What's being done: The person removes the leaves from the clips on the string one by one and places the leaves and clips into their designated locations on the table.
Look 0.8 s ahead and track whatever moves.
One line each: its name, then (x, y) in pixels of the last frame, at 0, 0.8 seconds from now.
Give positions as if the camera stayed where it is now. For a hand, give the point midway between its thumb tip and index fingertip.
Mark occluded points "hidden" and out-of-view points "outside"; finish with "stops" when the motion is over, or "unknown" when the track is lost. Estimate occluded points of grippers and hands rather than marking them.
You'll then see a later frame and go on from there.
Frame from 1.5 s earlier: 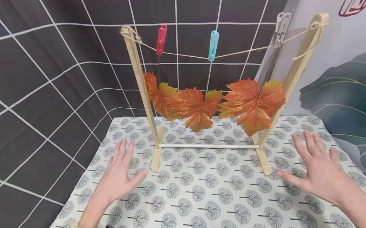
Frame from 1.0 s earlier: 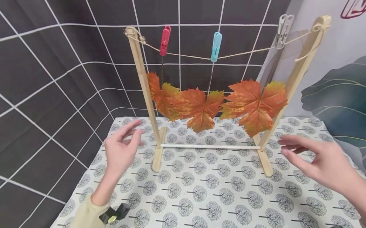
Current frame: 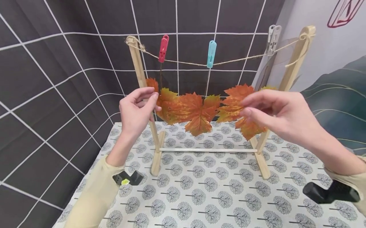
left hand: (157, 92) (160, 83)
right hand: (248, 111) (220, 74)

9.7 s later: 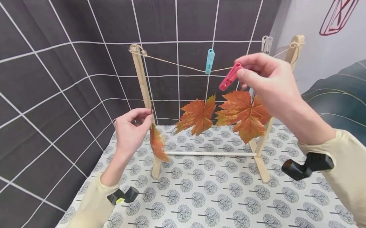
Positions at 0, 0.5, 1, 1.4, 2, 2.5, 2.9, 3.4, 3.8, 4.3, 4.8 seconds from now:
red clothespin: (230, 77) (246, 100) (253, 115) (259, 123) (262, 132) (262, 141) (262, 148) (261, 155) (260, 160) (258, 166) (257, 168)
orange maple leaf: (158, 144) (155, 150) (153, 158) (151, 164) (147, 173) (145, 179) (144, 183) (143, 188) (142, 193) (143, 197) (145, 203)
left hand: (153, 114) (152, 121) (154, 129) (155, 135) (156, 144) (156, 149) (156, 152) (156, 159) (157, 162) (160, 168) (164, 176)
right hand: (239, 69) (255, 96) (263, 113) (269, 122) (273, 133) (273, 142) (271, 147) (269, 157) (268, 162) (266, 167) (264, 171)

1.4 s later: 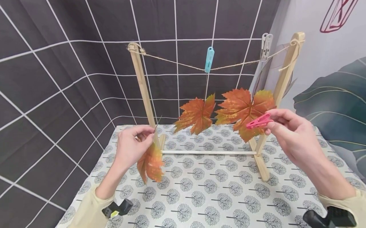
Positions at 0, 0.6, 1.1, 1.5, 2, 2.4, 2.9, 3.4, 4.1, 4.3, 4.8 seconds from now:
red clothespin: (259, 122) (262, 131) (262, 140) (262, 147) (261, 153) (260, 158) (258, 164) (257, 167) (254, 173) (253, 174) (251, 177)
orange maple leaf: (150, 163) (146, 173) (145, 179) (144, 182) (142, 187) (142, 192) (143, 196) (145, 202) (146, 205) stops
left hand: (154, 134) (156, 143) (156, 149) (156, 152) (155, 158) (156, 161) (159, 168) (164, 176) (167, 182) stops
right hand: (270, 120) (273, 131) (273, 141) (271, 145) (269, 155) (268, 161) (266, 165) (264, 169) (263, 178) (261, 179) (259, 183)

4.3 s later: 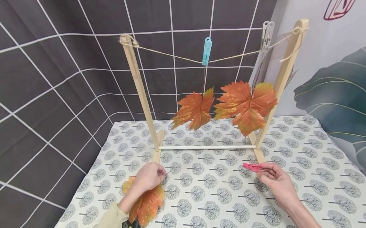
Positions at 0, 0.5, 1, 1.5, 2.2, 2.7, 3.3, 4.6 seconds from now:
red clothespin: (253, 168) (250, 171) (250, 174) (250, 177) (249, 179) stops
right hand: (261, 173) (259, 176) (259, 179) (258, 182) (259, 185) stops

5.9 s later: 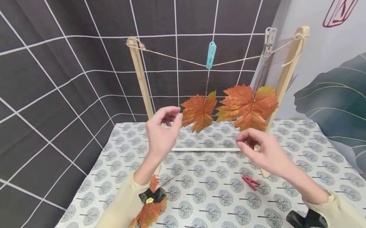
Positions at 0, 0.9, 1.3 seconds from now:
left hand: (182, 113) (191, 92) (195, 89)
right hand: (240, 145) (244, 92) (241, 74)

